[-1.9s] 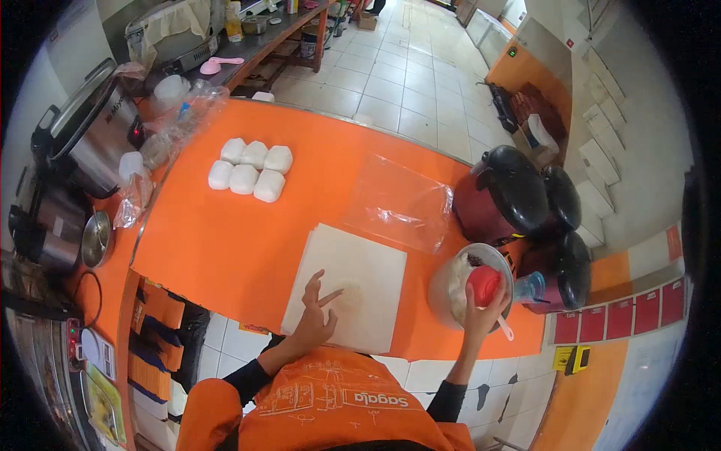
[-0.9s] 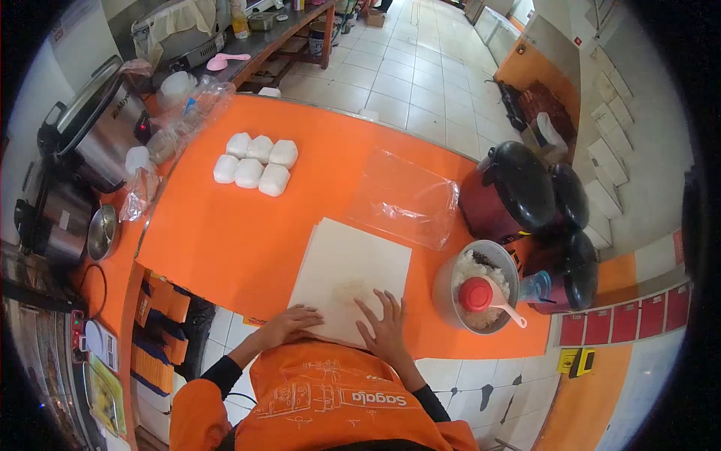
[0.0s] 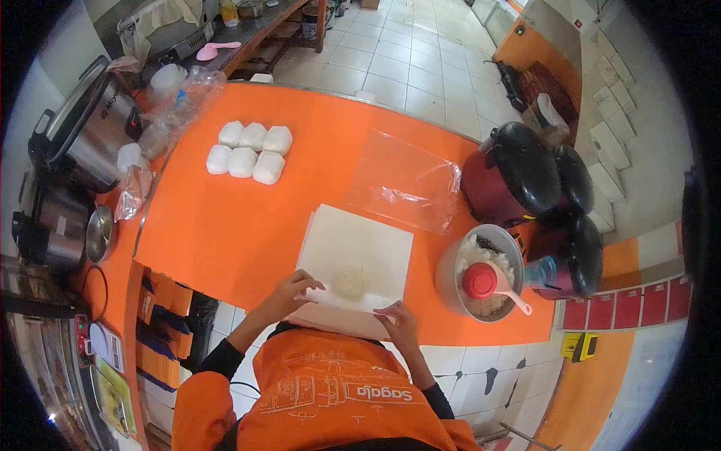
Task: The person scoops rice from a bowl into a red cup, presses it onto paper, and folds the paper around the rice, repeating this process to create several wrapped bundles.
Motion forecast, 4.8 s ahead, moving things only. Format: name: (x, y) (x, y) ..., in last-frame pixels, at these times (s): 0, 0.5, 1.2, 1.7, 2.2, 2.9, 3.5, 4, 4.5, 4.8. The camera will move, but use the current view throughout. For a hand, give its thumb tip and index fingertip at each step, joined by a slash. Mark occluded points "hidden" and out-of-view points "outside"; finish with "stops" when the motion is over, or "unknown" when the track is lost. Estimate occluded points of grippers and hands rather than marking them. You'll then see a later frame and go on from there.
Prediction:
left hand: (316, 300)/(321, 291) (310, 293)/(312, 288) (312, 251)/(312, 238) (337, 314)/(351, 289) (331, 297)/(349, 276) (310, 234)/(326, 228) (333, 291)/(355, 284) (358, 292)/(364, 276) (359, 288)/(364, 257) (347, 264)/(349, 257)
right hand: (377, 317)/(377, 313) (378, 314)/(377, 313) (380, 284)/(384, 277) (366, 254)/(375, 242) (374, 258)/(376, 256) (364, 311)/(356, 287) (360, 312)/(366, 296) (379, 285)/(386, 280) (369, 294)/(366, 283) (352, 274)/(357, 259)

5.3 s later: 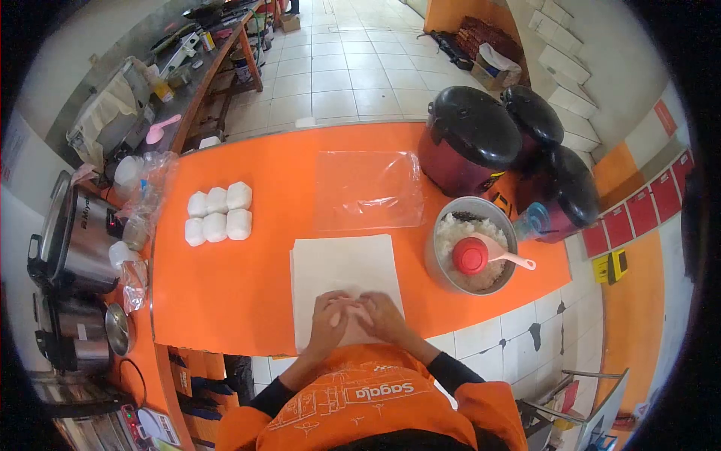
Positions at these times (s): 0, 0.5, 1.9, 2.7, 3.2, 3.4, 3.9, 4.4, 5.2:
plastic drink cup with blue lid and straw: (530, 222) (530, 222) (530, 222) (530, 222) (530, 222) (530, 222) (540, 223) (641, 265) (663, 287)
white paper rice wrapper: (351, 302) (351, 296) (243, 295) (198, 256) stops
left hand: (346, 312)/(349, 300) (354, 299)/(346, 282) (252, 300)/(221, 284) (230, 273)/(201, 269) (437, 269)/(429, 243) (452, 270)/(453, 250) (407, 269)/(399, 245) (433, 268)/(410, 244) (412, 276)/(387, 259)
right hand: (359, 314)/(356, 299) (363, 301)/(364, 291) (342, 325)/(334, 302) (345, 324)/(346, 309) (557, 263)/(561, 259) (531, 243)/(550, 231) (532, 228)/(561, 215) (656, 321)/(678, 233) unknown

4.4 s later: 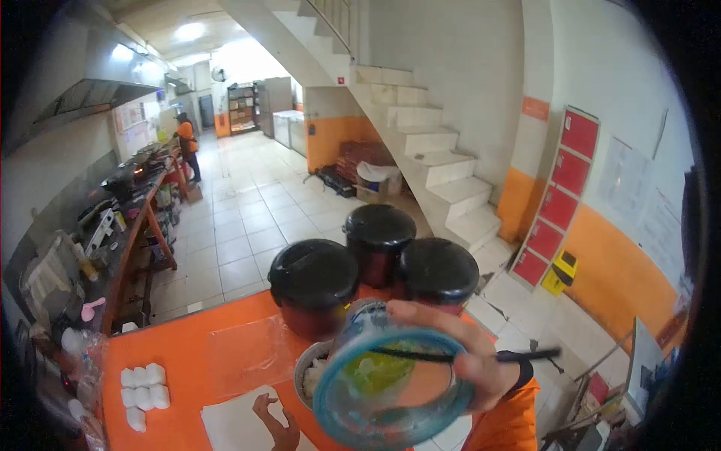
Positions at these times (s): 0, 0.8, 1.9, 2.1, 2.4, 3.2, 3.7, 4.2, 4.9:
plastic drink cup with blue lid and straw: (389, 372) (319, 438) (311, 445) (316, 438) (315, 438) outside outside outside (411, 307)
left hand: (295, 410)/(266, 397) (280, 420)/(252, 411) (284, 424)/(254, 414) (284, 424)/(254, 414) (284, 424)/(253, 414) (284, 426)/(250, 417) (284, 427)/(251, 417) (275, 429)/(252, 419) (275, 430)/(261, 418)
right hand: (434, 425)/(408, 319) outside/(338, 414) outside outside outside outside outside outside (401, 332)/(437, 266)

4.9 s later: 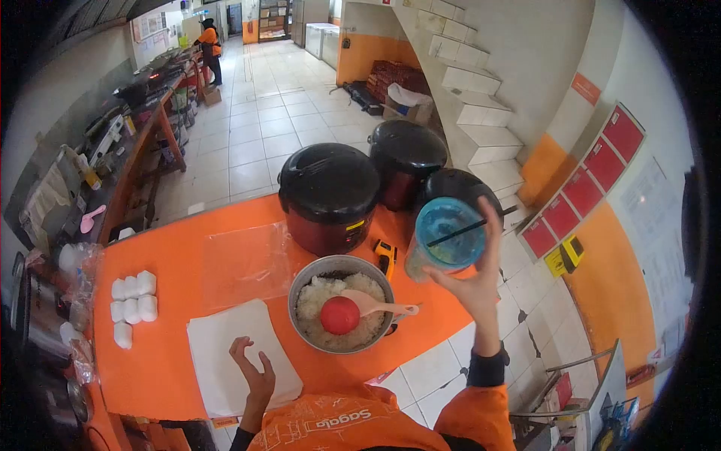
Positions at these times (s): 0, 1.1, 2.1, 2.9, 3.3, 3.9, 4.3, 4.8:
red cup: (339, 316) (344, 309) (264, 278) (270, 282) (275, 288) (315, 322) (328, 326) (328, 317)
pale pink rice paddle: (376, 306) (376, 306) (349, 298) (343, 304) (321, 295) (346, 312) (356, 316) (368, 321)
plastic drink cup with blue lid and straw: (445, 240) (422, 271) stops
left hand: (260, 355)/(247, 340) (344, 333)/(347, 301) (281, 292)/(259, 281) (298, 296)/(265, 279) (298, 298)/(265, 284) (320, 332)/(321, 293) (331, 344)/(339, 311) (328, 338)/(336, 306)
right hand: (426, 268)/(485, 199) (393, 304)/(398, 292) (359, 320)/(358, 316) (355, 321)/(360, 320) (333, 304)/(334, 301) (353, 318)/(353, 313) (361, 314)/(352, 305) (368, 315)/(383, 317)

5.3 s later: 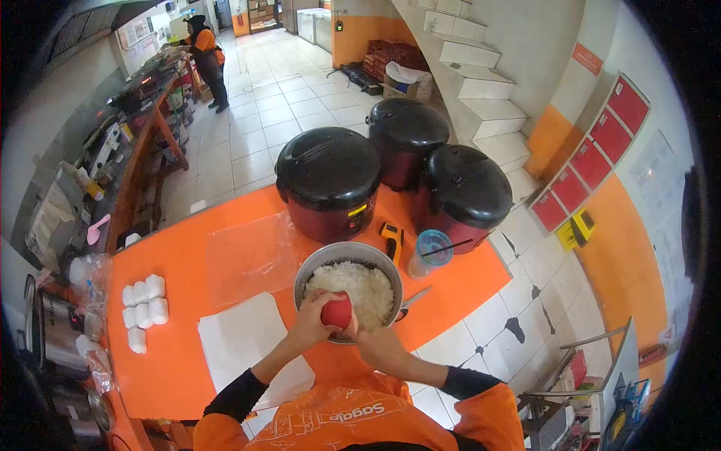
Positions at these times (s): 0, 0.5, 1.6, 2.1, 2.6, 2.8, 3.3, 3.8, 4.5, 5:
red cup: (336, 312) (315, 295) (323, 295) (317, 293) (312, 291) (309, 288) (313, 295) (305, 293) (271, 324) (237, 339)
pale pink rice paddle: (354, 328) (389, 293) (363, 292) (348, 307) (340, 303) (341, 297) (356, 290) (337, 306) (327, 318) (297, 333)
molded rice portion: hidden (331, 289) (336, 297) hidden hidden hidden (315, 291) (298, 303) (276, 319) hidden
left hand: (340, 330)/(342, 295) (327, 322)/(311, 277) (332, 322)/(324, 283) (330, 320)/(317, 278) (328, 302)/(306, 281) (327, 303)/(301, 281) (330, 310)/(295, 295) (323, 306)/(294, 282) (293, 345)/(247, 310) (243, 378)/(212, 359)
right hand: (359, 344)/(363, 336) (398, 311)/(398, 294) (368, 313)/(368, 311) (358, 328)/(364, 318) (344, 320)/(345, 317) (351, 316)/(352, 311) (361, 311)/(362, 309) (350, 322)/(352, 314) (331, 318)/(341, 292) (235, 341)/(233, 320)

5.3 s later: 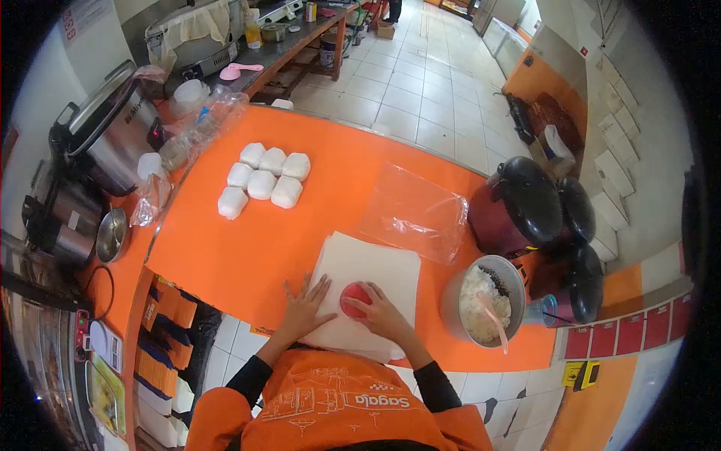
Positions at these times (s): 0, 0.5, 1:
red cup: (357, 300) (372, 297) (489, 304)
right hand: (358, 318)/(346, 300) (375, 319)/(365, 297) (432, 324)/(439, 307)

